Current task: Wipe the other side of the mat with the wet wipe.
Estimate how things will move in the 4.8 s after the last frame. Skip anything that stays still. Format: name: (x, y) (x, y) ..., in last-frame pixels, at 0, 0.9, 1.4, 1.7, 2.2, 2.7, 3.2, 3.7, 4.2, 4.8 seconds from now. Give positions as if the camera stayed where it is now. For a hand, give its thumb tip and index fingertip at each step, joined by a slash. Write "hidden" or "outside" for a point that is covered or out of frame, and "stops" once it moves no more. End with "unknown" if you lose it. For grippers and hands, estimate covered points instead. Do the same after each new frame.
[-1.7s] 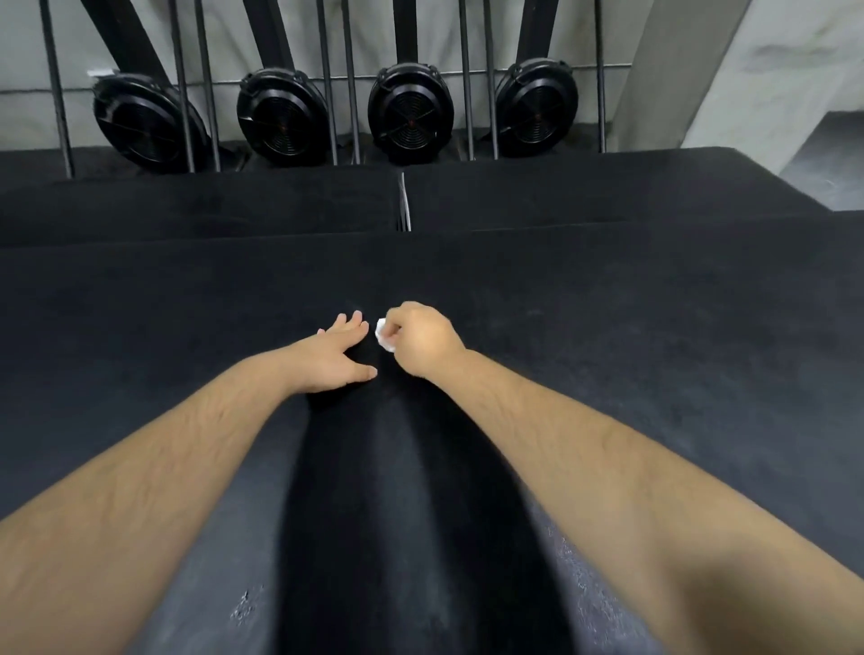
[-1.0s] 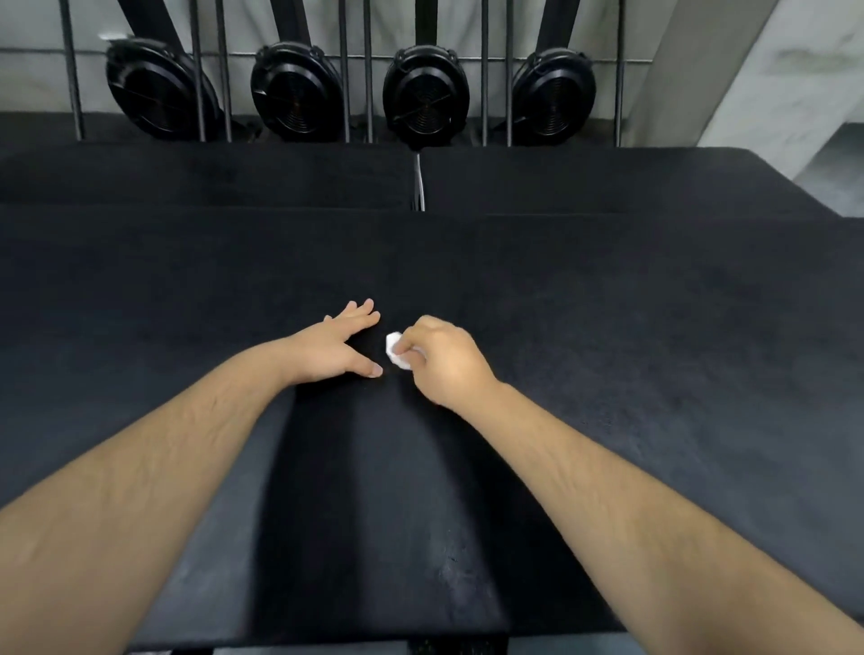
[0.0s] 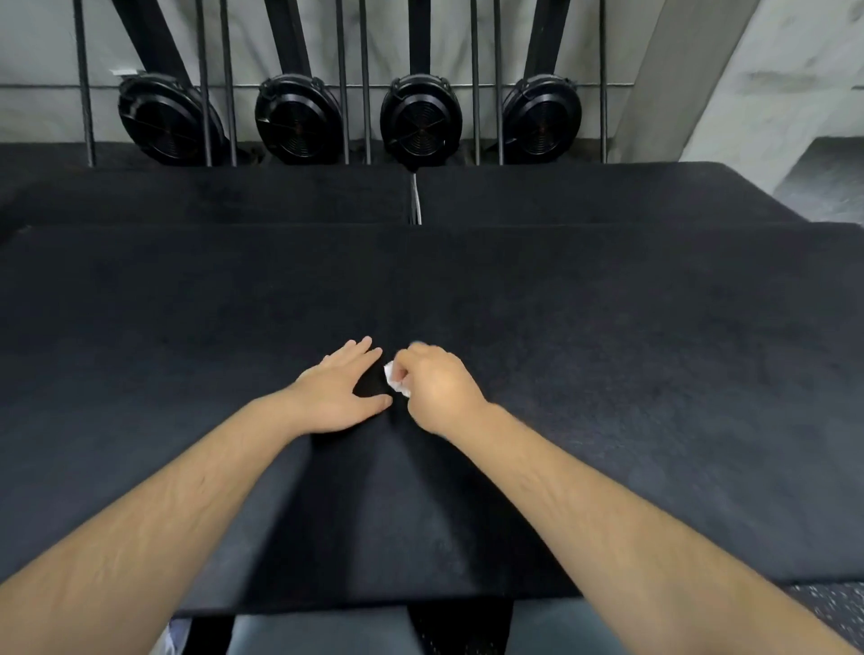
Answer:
white wet wipe: (394, 377) (394, 401) (402, 395) (417, 401) (411, 421) (390, 441) (425, 454) (412, 504) (413, 471) (408, 524)
left hand: (388, 396)/(378, 344) (391, 426)/(377, 368) (390, 426)/(378, 366) (396, 445)/(384, 374) (397, 447)/(385, 377) (392, 479)/(379, 400) (388, 500)/(387, 437) (388, 525)/(391, 453) (387, 536)/(391, 452) (384, 537)/(388, 455)
right hand: (425, 391)/(403, 389) (421, 411)/(402, 404) (427, 407)/(404, 395) (443, 409)/(427, 418) (449, 444)/(428, 446) (419, 451)/(392, 459) (455, 478)/(437, 482) (433, 518)/(415, 522) (433, 481)/(417, 486) (417, 518)/(421, 534)

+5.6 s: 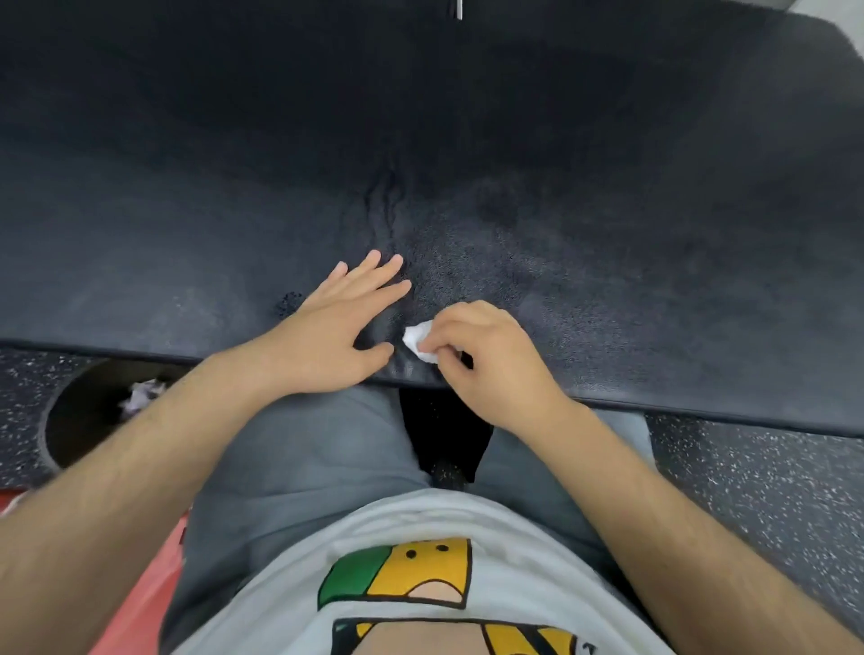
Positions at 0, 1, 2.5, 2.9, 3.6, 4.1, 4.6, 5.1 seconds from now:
white wet wipe: (421, 340) (370, 361) (320, 283) (321, 248) (342, 261) (406, 227) (330, 217) (327, 197)
left hand: (389, 343)/(409, 276) (282, 349)/(298, 263) (280, 311)/(288, 243) (280, 310)/(290, 248) (296, 286)/(296, 234) (315, 265)/(311, 224) (332, 261)/(310, 181) (333, 258)/(307, 178)
right hand: (446, 348)/(424, 350) (396, 362)/(376, 368) (355, 298)/(331, 298) (349, 259)/(327, 265) (360, 272)/(351, 282) (421, 235)/(413, 251) (355, 239)/(333, 239) (357, 206)/(340, 215)

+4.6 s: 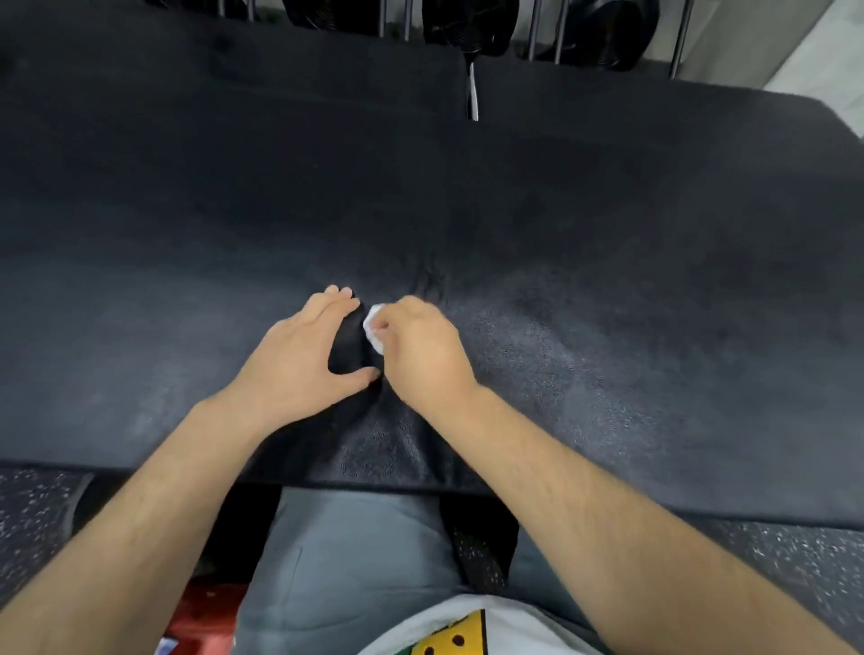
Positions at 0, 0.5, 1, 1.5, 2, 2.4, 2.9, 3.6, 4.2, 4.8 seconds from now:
white wet wipe: (375, 327) (371, 306) (400, 308) (411, 269) (383, 246) (371, 251) (417, 234) (379, 224) (418, 182) (406, 197)
left hand: (378, 367)/(355, 291) (379, 366)/(353, 288) (379, 359)/(359, 289) (387, 335)/(370, 252) (386, 335)/(370, 249) (383, 318)/(375, 261) (399, 274)/(381, 215) (384, 256)/(361, 201) (390, 234)/(368, 192) (387, 240)/(366, 175)
right hand: (398, 344)/(380, 349) (399, 312)/(385, 323) (433, 327)/(415, 334) (441, 286)/(424, 293) (413, 263)/(400, 268) (388, 261)/(370, 270) (440, 249)/(431, 255) (397, 238)/(384, 245) (442, 200)/(430, 199) (433, 220)/(419, 219)

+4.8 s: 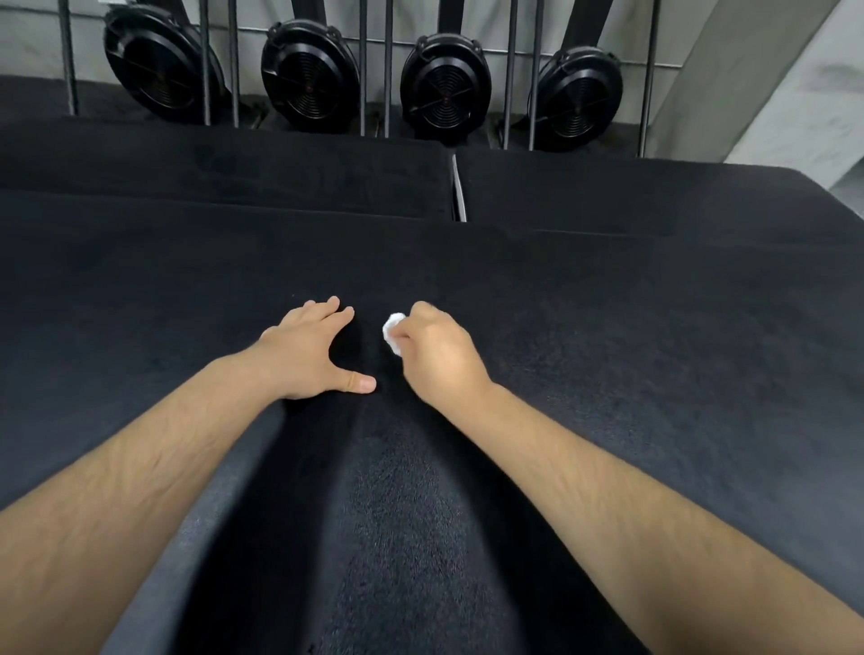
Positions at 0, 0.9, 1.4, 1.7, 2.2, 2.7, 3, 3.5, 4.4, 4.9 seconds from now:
white wet wipe: (394, 332) (370, 285) (414, 264) (413, 261) (382, 259) (413, 231) (412, 227) (384, 216) (365, 265) (341, 211)
left hand: (374, 383)/(348, 302) (374, 383)/(348, 305) (386, 350)/(362, 270) (385, 349)/(363, 271) (386, 349)/(363, 271) (384, 329)/(359, 254) (382, 330)/(360, 256) (382, 329)/(359, 253) (375, 329)/(329, 252) (359, 331)/(315, 260)
right hand: (427, 352)/(410, 360) (396, 297)/(388, 304) (428, 279)/(427, 272) (434, 273)/(429, 278) (397, 261)/(392, 270) (430, 245)/(429, 240) (427, 239)/(423, 240) (404, 232)/(394, 229) (388, 301)/(353, 259) (356, 237)/(330, 237)

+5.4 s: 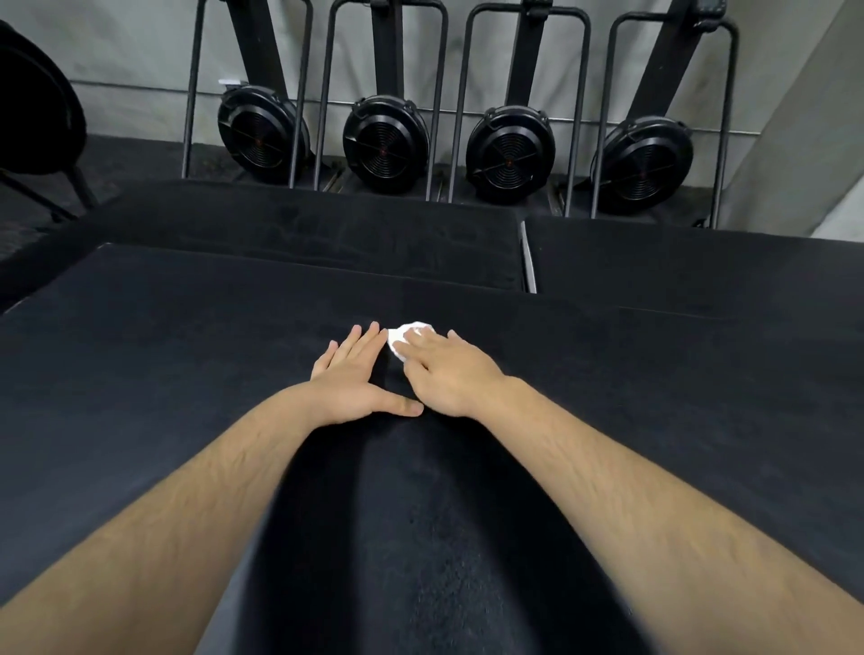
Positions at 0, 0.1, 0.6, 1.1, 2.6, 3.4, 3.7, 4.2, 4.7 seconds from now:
white wet wipe: (408, 338) (405, 325) (409, 310) (398, 368) (407, 415) (386, 447) (394, 441) (431, 459) (403, 538)
left hand: (422, 409)/(387, 327) (417, 406)/(386, 326) (414, 407)/(382, 324) (405, 446)/(370, 365) (380, 485)/(363, 400) (379, 484)/(366, 404) (375, 484)/(364, 405) (365, 526)/(357, 455) (365, 528)/(360, 460)
right hand: (415, 359)/(395, 336) (413, 339)/(394, 322) (423, 325)/(400, 318) (401, 373)/(387, 362) (405, 433)/(391, 407) (394, 461)/(374, 429) (403, 464)/(383, 429) (415, 496)/(413, 450) (406, 582)/(389, 521)

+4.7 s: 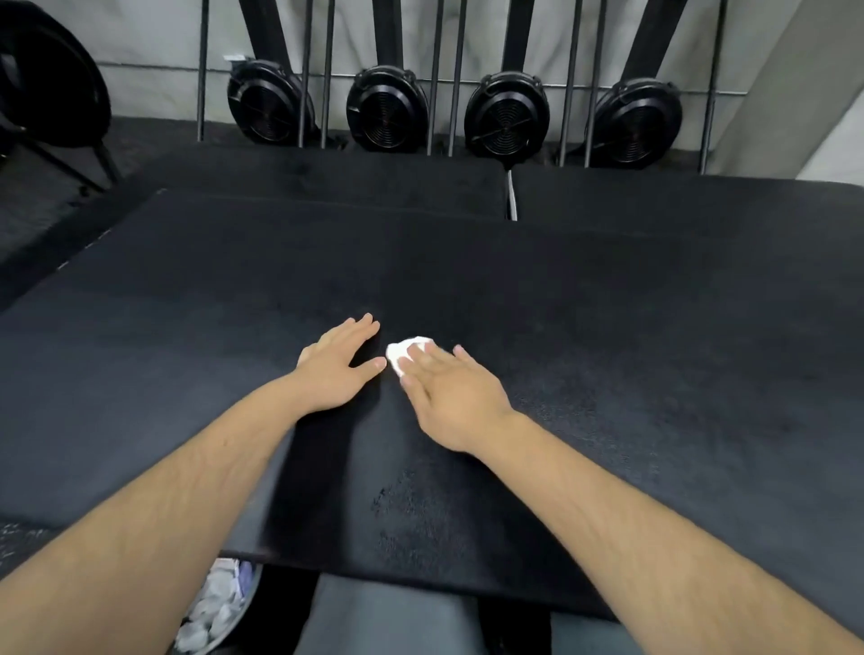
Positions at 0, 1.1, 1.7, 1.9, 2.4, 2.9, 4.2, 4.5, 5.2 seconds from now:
white wet wipe: (408, 354) (393, 376) (407, 369) (411, 393) (434, 376) (386, 412) (385, 402) (389, 448) (372, 438)
left hand: (382, 357)/(377, 320) (363, 376)/(368, 339) (375, 404)/(371, 347) (377, 418)/(374, 358) (378, 417)/(374, 356) (367, 426)/(360, 364) (353, 453)/(353, 398) (331, 486)/(344, 434) (332, 485)/(344, 433)
right hand: (410, 374)/(398, 349) (376, 410)/(384, 371) (399, 406)/(392, 363) (406, 427)/(395, 388) (419, 407)/(422, 370) (380, 456)/(377, 417) (382, 436)/(379, 406) (399, 481)/(379, 446) (380, 473)/(366, 438)

